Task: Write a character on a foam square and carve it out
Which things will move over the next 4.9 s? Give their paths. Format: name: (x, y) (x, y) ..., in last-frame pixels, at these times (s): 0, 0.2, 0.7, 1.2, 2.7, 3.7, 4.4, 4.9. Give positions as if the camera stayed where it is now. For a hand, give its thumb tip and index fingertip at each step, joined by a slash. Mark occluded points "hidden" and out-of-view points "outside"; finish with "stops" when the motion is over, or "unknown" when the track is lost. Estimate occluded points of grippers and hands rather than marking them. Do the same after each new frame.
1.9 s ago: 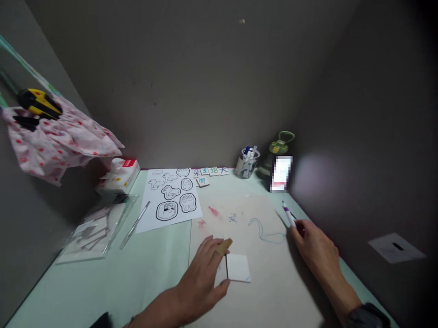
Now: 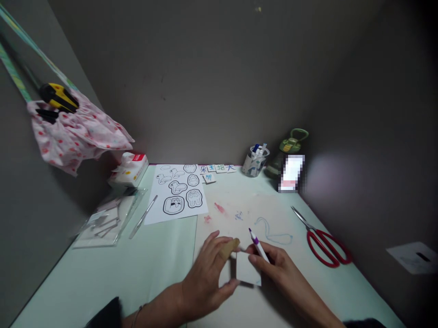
white marker with purple tip: (261, 251) (260, 246) (257, 251) (257, 250) (274, 238) (248, 245) stops
white foam square: (248, 269) (243, 256) (240, 260) (240, 254) (236, 249) (234, 249) stops
left hand: (232, 277)/(239, 243) (236, 277)/(236, 237) (239, 279)/(231, 234) (239, 271)/(227, 228) (228, 264)/(228, 234) (228, 261)/(225, 226) (227, 263)/(222, 224) (226, 259)/(220, 223)
right hand: (247, 254)/(250, 260) (249, 247)/(249, 255) (242, 254)/(247, 257) (244, 260)/(244, 231) (267, 226)/(258, 225) (236, 259)/(233, 235) (237, 258)/(232, 233) (241, 256)/(234, 235)

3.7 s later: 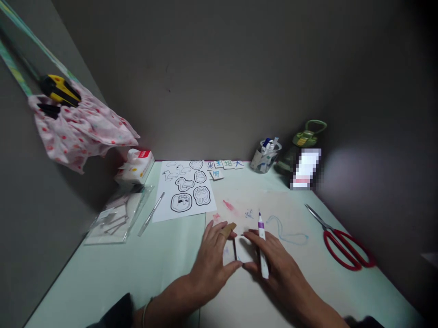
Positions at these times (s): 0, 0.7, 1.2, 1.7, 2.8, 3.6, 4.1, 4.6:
left hand: (240, 262)/(237, 226) (239, 263)/(233, 223) (238, 259)/(232, 223) (233, 261)/(230, 221) (232, 265)/(230, 223) (235, 266)/(232, 226) (233, 264)/(228, 221) (235, 266)/(234, 226)

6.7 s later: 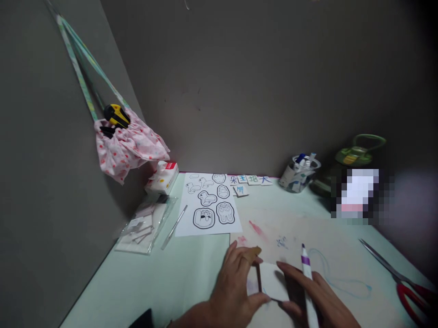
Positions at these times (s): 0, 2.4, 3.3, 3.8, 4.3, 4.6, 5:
white marker with purple tip: (309, 286) hidden (304, 287) (304, 288) (304, 288) (318, 287) (322, 294)
white foam square: (274, 282) (274, 284) (274, 285) (274, 285) (274, 285) (276, 285) (280, 293)
left hand: (267, 301)/(262, 252) (270, 310)/(266, 262) (272, 308)/(266, 264) (271, 307)/(266, 264) (269, 305)/(267, 262) (262, 298)/(271, 258) (264, 296)/(263, 253)

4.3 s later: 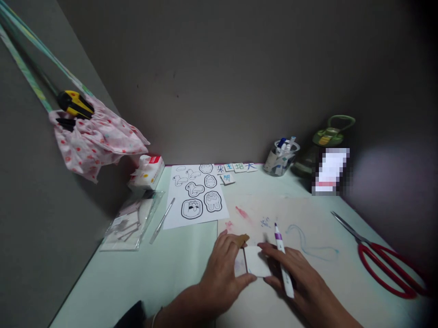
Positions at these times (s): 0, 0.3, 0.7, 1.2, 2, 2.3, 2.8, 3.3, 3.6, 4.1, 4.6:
white marker with purple tip: (283, 260) (294, 257) (297, 263) (299, 263) (288, 258) (284, 258) (318, 272) (300, 281) (298, 278) stops
white foam square: (257, 261) (259, 261) (262, 267) (262, 271) (264, 264) (262, 263) (265, 266) (262, 266) (262, 266) (261, 262) (260, 262)
right hand: (269, 274)/(262, 249) (272, 269)/(269, 244) (276, 269)/(273, 253) (277, 269)/(275, 254) (268, 278)/(265, 242) (269, 276)/(265, 242) (305, 263)/(292, 245) (275, 265)/(279, 271) (273, 262)/(277, 272) (274, 260)/(273, 264) (275, 267)/(268, 263)

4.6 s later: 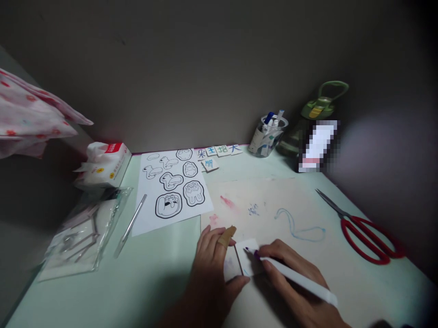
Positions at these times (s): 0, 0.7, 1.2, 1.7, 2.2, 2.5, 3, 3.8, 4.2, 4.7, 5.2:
right hand: (267, 266)/(259, 261) (267, 260)/(266, 265) (267, 260)/(263, 264) (264, 263)/(258, 262) (265, 258)/(267, 266) (263, 259)/(263, 264) (261, 260)/(260, 266) (259, 260)/(258, 264) (259, 258)/(258, 262) (261, 258)/(261, 265) (261, 259)/(260, 265)

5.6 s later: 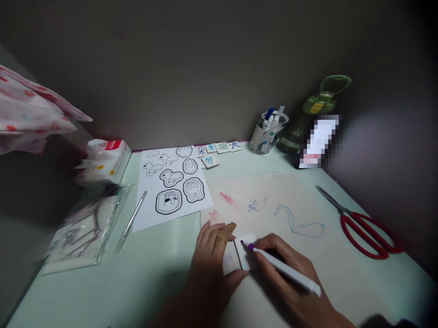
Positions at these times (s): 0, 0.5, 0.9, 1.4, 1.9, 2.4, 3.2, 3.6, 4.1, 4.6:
white marker with purple tip: (281, 266) (280, 268) (282, 268) (280, 272) (279, 269) (283, 268) (285, 271) (293, 257) (280, 247) (281, 246)
right hand: (258, 252)/(257, 258) (259, 253)/(257, 259) (259, 254)/(259, 262) (257, 257)/(256, 262) (256, 255)/(257, 262) (260, 251)/(262, 261) (263, 258)/(258, 262) (275, 253)/(262, 234) (283, 262)/(261, 236) (280, 263)/(260, 236)

